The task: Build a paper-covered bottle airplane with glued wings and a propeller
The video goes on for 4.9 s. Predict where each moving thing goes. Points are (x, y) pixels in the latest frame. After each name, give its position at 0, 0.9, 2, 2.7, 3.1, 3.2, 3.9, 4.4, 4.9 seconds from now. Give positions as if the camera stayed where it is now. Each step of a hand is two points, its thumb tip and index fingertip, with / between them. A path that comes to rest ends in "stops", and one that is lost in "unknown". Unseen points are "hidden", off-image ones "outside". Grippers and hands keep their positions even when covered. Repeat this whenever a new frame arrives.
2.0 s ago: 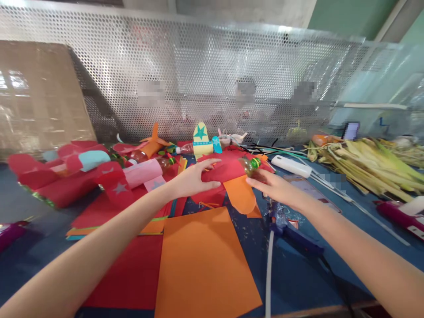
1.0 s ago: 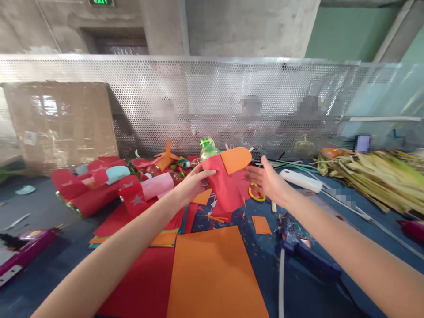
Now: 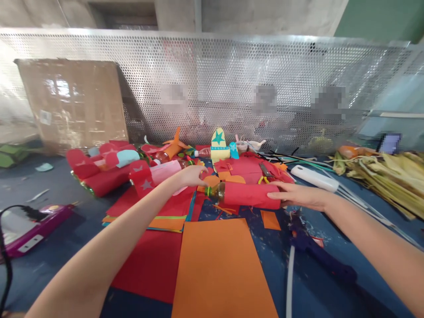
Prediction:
red paper-covered bottle: (246, 195) (248, 199) (241, 194) (240, 194) (242, 190) (244, 182) (246, 182) (252, 188) (254, 191)
rounded orange paper wing: (211, 182) (214, 179) (257, 223) (254, 240) (255, 233) stops
blue hot glue gun: (308, 245) (308, 245) (308, 245) (308, 245) (308, 245) (311, 239) (297, 232) (252, 246) (252, 251)
left hand: (208, 185)/(208, 177) (206, 185)/(214, 174) (237, 184)/(237, 171) (221, 197)/(226, 173) (225, 191)/(228, 169) (228, 188)/(228, 169) (234, 189)/(225, 173) (234, 197)/(227, 180) (235, 199)/(231, 183)
right hand: (266, 195)/(262, 188) (266, 211)/(262, 189) (266, 225)/(268, 222) (273, 254)/(262, 241) (310, 253)/(316, 229) (306, 248)/(312, 231) (299, 252)/(296, 226) (281, 264)/(260, 243) (280, 267)/(259, 246)

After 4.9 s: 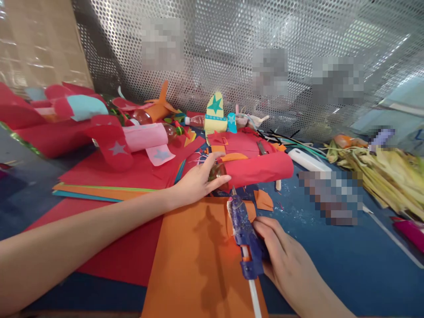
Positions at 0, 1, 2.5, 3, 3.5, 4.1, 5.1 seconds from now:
blue hot glue gun: (245, 236) (248, 237) (248, 235) (245, 234) (252, 233) (254, 231) (259, 227)
right hand: (268, 248)/(250, 228) (272, 250)/(252, 231) (271, 243)/(258, 242) (269, 244)/(257, 244) (270, 239)/(260, 243) (274, 237)/(262, 241) (273, 239)/(267, 236)

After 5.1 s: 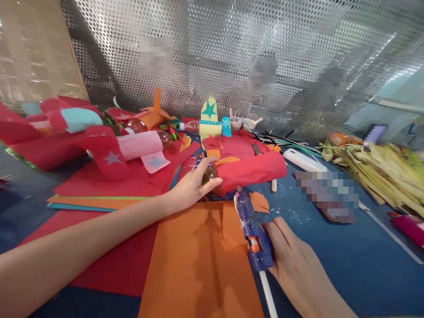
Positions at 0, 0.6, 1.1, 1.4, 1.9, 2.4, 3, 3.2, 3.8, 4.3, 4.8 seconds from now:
rounded orange paper wing: (232, 226) (232, 226) (232, 226) (232, 226) (238, 232) (235, 213) (231, 209) (231, 209) (233, 207) (234, 205) (236, 205)
blue hot glue gun: (253, 231) (278, 236) (282, 231) stops
left hand: (220, 178)/(218, 164) (219, 176)/(216, 163) (219, 173)/(213, 166) (219, 175)/(210, 166) (221, 177)/(212, 171) (222, 177)/(214, 174) (222, 178)/(216, 174) (222, 178)/(216, 175) (227, 191)/(216, 173) (227, 190)/(216, 173) (226, 191)/(214, 176)
right hand: (266, 243)/(262, 240) (288, 246)/(280, 227) (294, 227)/(295, 215) (253, 202)/(248, 206) (248, 205)/(247, 209) (254, 195)/(245, 194) (258, 196)/(244, 193) (257, 195)/(244, 193) (256, 192)/(244, 189) (250, 187)/(246, 188) (248, 184)/(247, 188)

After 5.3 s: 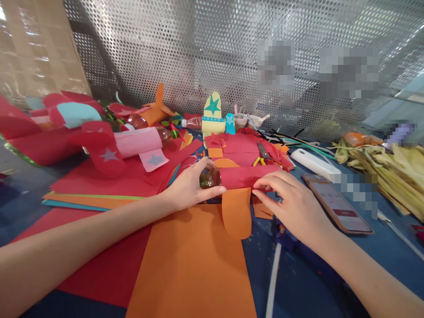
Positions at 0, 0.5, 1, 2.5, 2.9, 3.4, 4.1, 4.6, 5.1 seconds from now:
blue hot glue gun: (286, 238) (286, 238) (286, 238) (311, 213) (296, 213) (286, 211) stops
left hand: (226, 189)/(214, 173) (225, 196)/(215, 174) (226, 199)/(216, 172) (226, 191)/(236, 191) (227, 191)/(234, 190) stops
right hand: (257, 188)/(256, 191) (253, 189)/(250, 193) (264, 185)/(260, 190) (309, 225)/(293, 224) (294, 229)/(286, 237) (282, 227)/(280, 238) (282, 227)/(299, 253) (279, 227)/(290, 250) (279, 225)/(292, 250)

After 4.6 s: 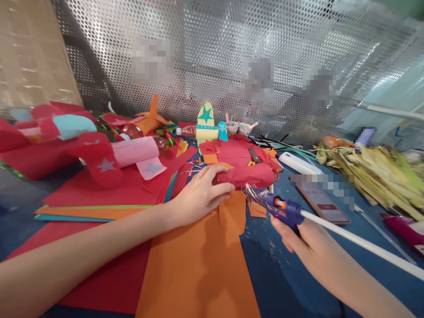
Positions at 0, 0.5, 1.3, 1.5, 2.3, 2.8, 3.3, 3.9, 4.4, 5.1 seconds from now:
red paper-covered bottle: (242, 177) (242, 177) (242, 177) (242, 177) (242, 175) (239, 174) (238, 175) (234, 176) stops
blue hot glue gun: (278, 208) (278, 207) (294, 205) (295, 213) (301, 247) stops
left hand: (226, 192)/(231, 191) (226, 193)/(231, 191) (225, 192)/(230, 191) (225, 192)/(229, 190) (224, 190)/(226, 186) (224, 189)/(228, 182) (222, 189)/(228, 176) (221, 196)/(223, 166) (221, 195)/(221, 170) (220, 192)/(222, 171)
right hand: (273, 221)/(284, 242) (273, 220)/(286, 241) (291, 218)/(295, 236) unknown

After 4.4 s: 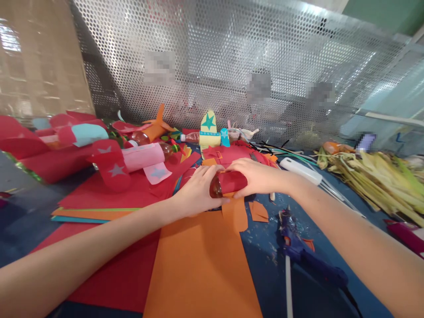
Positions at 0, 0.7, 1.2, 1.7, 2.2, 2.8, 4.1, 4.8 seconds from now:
red paper-covered bottle: (236, 181) (236, 181) (237, 181) (237, 181) (237, 181) (237, 180) (235, 173) (238, 170)
rounded orange paper wing: (235, 214) (235, 212) (234, 211) (236, 211) (235, 212) (236, 209) (235, 185) (239, 182)
blue hot glue gun: (302, 251) (302, 251) (302, 251) (302, 251) (302, 251) (302, 251) (307, 214) (311, 217)
left hand: (224, 198)/(224, 175) (223, 196)/(225, 175) (221, 196)/(226, 176) (222, 196)/(225, 176) (222, 195)/(226, 174) (210, 201)/(216, 167) (213, 184)/(213, 163) (236, 195)/(233, 190)
right hand: (233, 197)/(224, 174) (237, 194)/(225, 172) (240, 196)/(225, 174) (240, 191)/(225, 174) (240, 192)/(226, 174) (288, 201)/(288, 188) (307, 223)/(298, 207) (315, 235)/(309, 216)

